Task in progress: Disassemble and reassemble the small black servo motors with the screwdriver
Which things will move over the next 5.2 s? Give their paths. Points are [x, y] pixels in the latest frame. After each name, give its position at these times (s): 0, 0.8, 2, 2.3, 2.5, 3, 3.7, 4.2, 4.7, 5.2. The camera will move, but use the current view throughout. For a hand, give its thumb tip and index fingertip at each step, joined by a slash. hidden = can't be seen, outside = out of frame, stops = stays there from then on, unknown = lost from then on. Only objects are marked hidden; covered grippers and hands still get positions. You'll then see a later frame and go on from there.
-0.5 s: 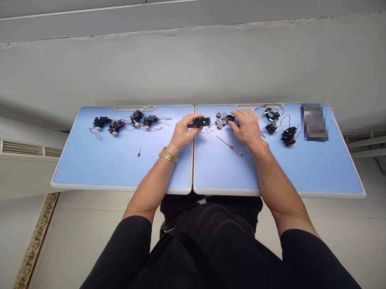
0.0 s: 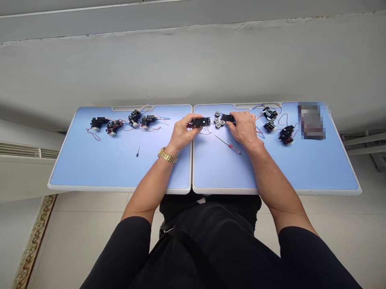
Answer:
black servo motor body with red wires: [200, 122] [188, 111] [194, 115] [204, 125] [209, 127] [208, 129] [207, 129] [207, 128] [207, 126] [206, 124]
black servo housing half with brass bushing: [228, 118] [230, 118] [245, 108] [237, 111] [229, 118] [224, 122] [222, 123] [226, 125] [226, 121] [228, 122]
left hand: [201, 128]/[203, 119] [194, 118]/[187, 106] [200, 121]/[195, 111] [209, 132]/[208, 121] [211, 136]/[211, 124] [210, 136]/[212, 124] [209, 136]/[212, 125] [208, 135]/[212, 124] [207, 133]/[210, 120] [206, 132]/[208, 119]
right hand: [228, 122]/[227, 118] [229, 123]/[227, 118] [245, 107]/[248, 108] [236, 114]/[241, 110] [230, 122]/[235, 115] [227, 133]/[231, 122] [222, 134]/[221, 116] [221, 127]/[224, 119] [226, 125]/[226, 114] [223, 127]/[227, 116]

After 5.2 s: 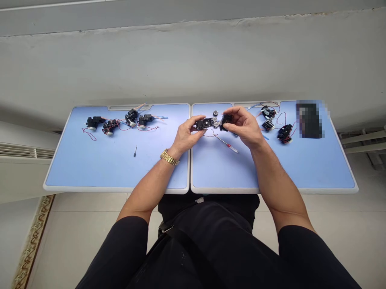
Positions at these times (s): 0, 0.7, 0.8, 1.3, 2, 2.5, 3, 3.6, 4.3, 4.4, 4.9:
black servo housing half with brass bushing: [226, 121] [226, 121] [226, 121] [223, 124] [221, 122] [223, 120] [223, 119] [221, 120] [234, 110] [243, 104] [252, 103]
left hand: [204, 131]/[206, 118] [204, 132]/[206, 119] [204, 132]/[206, 120] [205, 133]/[207, 121] [204, 132]/[206, 120] [204, 131]/[206, 120] [201, 130]/[203, 117] [201, 129]/[203, 117] [200, 130]/[203, 118] [200, 130]/[203, 119] [198, 127]/[199, 116]
right hand: [221, 126]/[225, 115] [221, 124]/[224, 115] [222, 124]/[226, 114] [222, 126]/[224, 116] [221, 125]/[223, 116] [224, 125]/[227, 113] [224, 125]/[228, 112] [222, 127]/[226, 114] [234, 116]/[241, 106] [241, 112]/[250, 102] [248, 109]/[259, 101]

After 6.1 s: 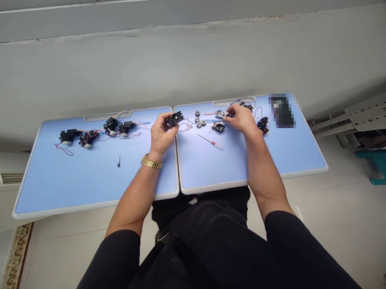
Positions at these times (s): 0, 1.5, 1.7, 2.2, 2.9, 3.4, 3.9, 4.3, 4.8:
black servo motor body with red wires: [174, 120] [177, 122] [176, 122] [178, 123] [179, 123] [175, 122] [166, 117] [171, 119] [178, 124]
left hand: [176, 127]/[174, 116] [178, 129]/[178, 118] [178, 129]/[178, 119] [178, 130]/[179, 119] [178, 130]/[177, 117] [175, 129]/[174, 119] [172, 125]/[167, 115] [179, 123]/[173, 116] [183, 128]/[181, 120]
right hand: [224, 120]/[226, 114] [221, 134]/[221, 130] [221, 135]/[221, 132] [224, 125]/[225, 126] [229, 121]/[228, 123] [230, 120]/[229, 121] [232, 120]/[230, 121] [236, 120]/[234, 120] [232, 129]/[231, 129]

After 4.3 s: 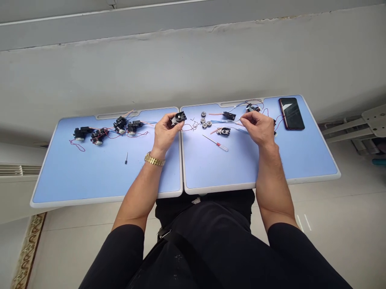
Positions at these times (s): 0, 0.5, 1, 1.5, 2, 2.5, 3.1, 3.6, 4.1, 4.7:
black servo motor body with red wires: [178, 119] [185, 124] [186, 125] [188, 126] [189, 131] [193, 132] [194, 132] [194, 133] [192, 132] [197, 139]
thin blue and orange ribbon strip: hidden [236, 124] [242, 109] [247, 102] [200, 132] [202, 132] stops
left hand: [185, 123]/[179, 116] [189, 128]/[187, 120] [191, 131]/[189, 122] [192, 132]/[190, 122] [194, 140]/[193, 130] [197, 141]/[195, 130] [197, 138]/[197, 129] [198, 141]/[198, 132] [197, 140]/[196, 131] [201, 145]/[202, 136]
right hand: [242, 121]/[240, 122] [238, 131]/[237, 131] [245, 117]/[247, 114] [246, 114]/[247, 114] [204, 139]/[204, 138] [203, 141]/[203, 141] [207, 136]/[204, 136] [205, 136]/[201, 137] [205, 136]/[202, 138] [207, 134]/[202, 135]

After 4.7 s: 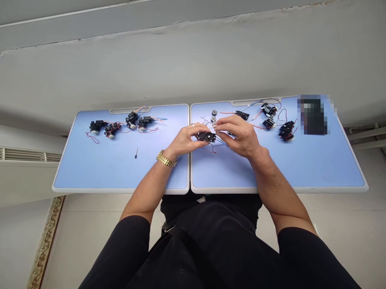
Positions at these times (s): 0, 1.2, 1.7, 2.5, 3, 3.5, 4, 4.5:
black servo motor body with red wires: [206, 137] [205, 141] [209, 141] [208, 140] [207, 139] [207, 141] [203, 139] [197, 129]
thin blue and orange ribbon strip: [215, 131] [213, 135] [220, 136] [219, 133] [213, 133] [215, 134] [209, 141] [205, 129]
left hand: [210, 145]/[212, 135] [213, 148]/[215, 140] [213, 148]/[216, 138] [212, 148]/[214, 137] [211, 149]/[213, 138] [211, 150]/[213, 139] [207, 147]/[209, 137] [204, 140]/[202, 128]
right hand: [217, 133]/[212, 134] [214, 140]/[215, 148] [226, 136]/[223, 141] [222, 132]/[220, 136] [215, 133]/[210, 133] [218, 135]/[215, 133] [224, 125]/[216, 121] [219, 124]/[218, 123]

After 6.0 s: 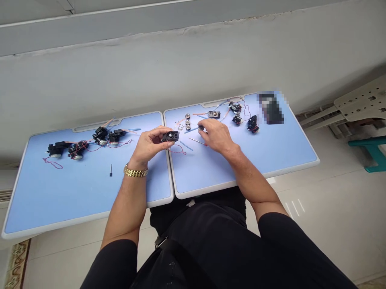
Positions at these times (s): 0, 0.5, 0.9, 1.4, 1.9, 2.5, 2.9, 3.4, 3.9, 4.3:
black servo motor body with red wires: [169, 136] [158, 134] [166, 141] [177, 147] [174, 147] [171, 150] [176, 153] [179, 154] [179, 153] [170, 147]
thin blue and orange ribbon strip: [178, 138] [167, 134] [175, 143] [182, 141] [183, 147] [180, 155] [184, 160] [185, 162] [181, 156] [178, 152]
small round metal gear: [200, 128] [186, 147] [184, 148] hidden hidden [185, 150] [186, 148] [187, 149] [188, 151] [188, 152]
left hand: [176, 145]/[173, 135] [164, 143]/[162, 134] [171, 150]/[171, 140] [179, 155]/[181, 144] [177, 156]/[178, 146] [173, 157]/[176, 150] [177, 159]/[181, 153] [181, 162]/[184, 156] [181, 162]/[184, 156] [174, 154]/[175, 147]
right hand: [202, 131]/[197, 130] [186, 152]/[187, 151] [192, 139]/[189, 140] [184, 151]/[175, 137] [186, 149]/[186, 148] [191, 151]/[190, 151] [192, 146]/[188, 146] [192, 150]/[190, 149] [186, 159]/[189, 153] [189, 158]/[190, 154]

